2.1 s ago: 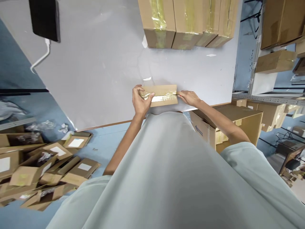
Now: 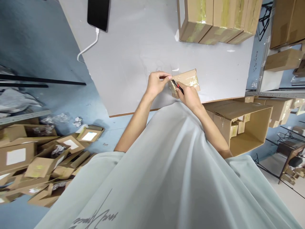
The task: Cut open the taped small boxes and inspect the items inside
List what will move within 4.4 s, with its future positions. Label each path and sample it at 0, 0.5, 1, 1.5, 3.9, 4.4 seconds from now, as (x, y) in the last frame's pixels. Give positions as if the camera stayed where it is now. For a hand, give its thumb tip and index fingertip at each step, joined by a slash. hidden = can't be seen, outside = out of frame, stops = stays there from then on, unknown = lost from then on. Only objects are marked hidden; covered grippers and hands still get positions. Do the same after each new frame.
red and black utility knife: (179, 87) (176, 86) (173, 87) (180, 90) hidden (180, 99)
left hand: (172, 77)/(172, 78) (172, 78)/(173, 79) (169, 77)/(170, 79) (170, 79)/(173, 81) (169, 82)/(173, 82) (169, 82)/(173, 81)
right hand: (178, 88)/(174, 87) (174, 86)/(174, 86) (175, 90)/(174, 91) (180, 92)/(181, 90) unknown

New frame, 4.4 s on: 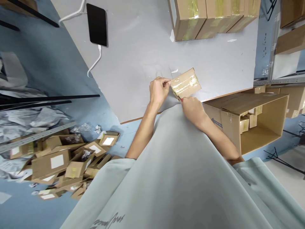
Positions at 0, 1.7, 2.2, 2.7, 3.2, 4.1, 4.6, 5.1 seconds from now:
red and black utility knife: (181, 100) hidden (205, 85) (200, 82) (200, 85) (198, 82) (201, 89) (210, 92)
left hand: (168, 84)/(172, 82) (167, 80)/(169, 82) (196, 83)/(195, 79) (196, 84)/(195, 78) (199, 91)/(196, 80) (198, 90)/(196, 82) (198, 92)/(195, 84) (190, 97)/(188, 81)

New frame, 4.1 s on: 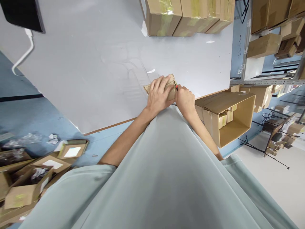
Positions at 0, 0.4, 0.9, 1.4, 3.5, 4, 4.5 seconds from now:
small taped cardboard box: (162, 88) (163, 88) (159, 91) (148, 98) (174, 85) stops
red and black utility knife: (177, 88) (181, 94) (190, 98) hidden (179, 86) hidden hidden
left hand: (178, 96)/(176, 87) (178, 97)/(174, 89) (170, 103)/(167, 86) (140, 106)/(130, 98) (167, 94)/(158, 82) (166, 92)/(157, 83) (165, 92)/(157, 85)
right hand: (179, 91)/(177, 90) (183, 98)/(182, 97) (186, 96)/(183, 96) unknown

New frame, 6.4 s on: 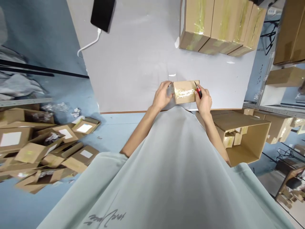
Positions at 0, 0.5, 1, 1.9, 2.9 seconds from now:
red and black utility knife: (199, 92) (199, 92) (189, 99) (175, 96) (174, 99)
left hand: (173, 94)/(173, 82) (173, 93)/(178, 81) (173, 87)/(176, 79) (177, 85)/(178, 84) (176, 86)/(177, 85)
right hand: (196, 92)/(197, 84) (197, 91)/(199, 85) (188, 100)/(188, 96) (177, 99)/(176, 98) (179, 103)/(178, 103)

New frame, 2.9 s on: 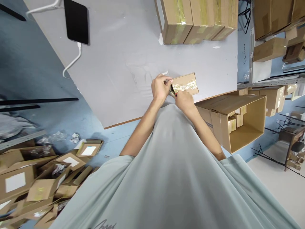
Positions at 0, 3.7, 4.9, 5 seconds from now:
small taped cardboard box: (183, 85) (177, 89) (169, 84) (169, 84)
red and black utility knife: (173, 92) (208, 84) stops
left hand: (171, 80)/(172, 79) (172, 92)/(162, 88) (150, 85)/(151, 84) (148, 85)/(149, 85)
right hand: (179, 96)/(178, 96) (191, 88)/(189, 88) (185, 81)/(184, 80) (186, 79)/(184, 78)

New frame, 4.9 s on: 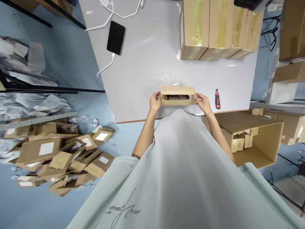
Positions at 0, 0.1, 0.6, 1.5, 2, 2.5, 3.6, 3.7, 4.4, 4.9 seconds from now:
small taped cardboard box: (178, 96) (178, 96) (182, 92) (185, 91) (186, 97) (181, 99) (185, 105) stops
flat pink product packet: hidden (181, 96) (181, 96) (186, 94) (173, 96) (167, 96) (189, 85) (190, 87) (196, 83) (187, 87)
left hand: (161, 94)/(162, 93) (159, 94)/(160, 94) (169, 106)/(171, 105) (182, 100)/(182, 102) (163, 103)/(164, 105) (161, 102)/(163, 104) (178, 95)/(183, 94) (178, 99)/(185, 98) (178, 99)/(178, 93) (175, 88)/(172, 94)
right hand: (194, 96)/(193, 94) (194, 94)/(193, 92) (189, 96)/(190, 83) (191, 96)/(187, 86) (186, 98)/(182, 93) (186, 96)/(181, 93) (205, 82)/(191, 86) (200, 84)/(192, 87) (196, 90)/(195, 88) (201, 92)/(194, 91)

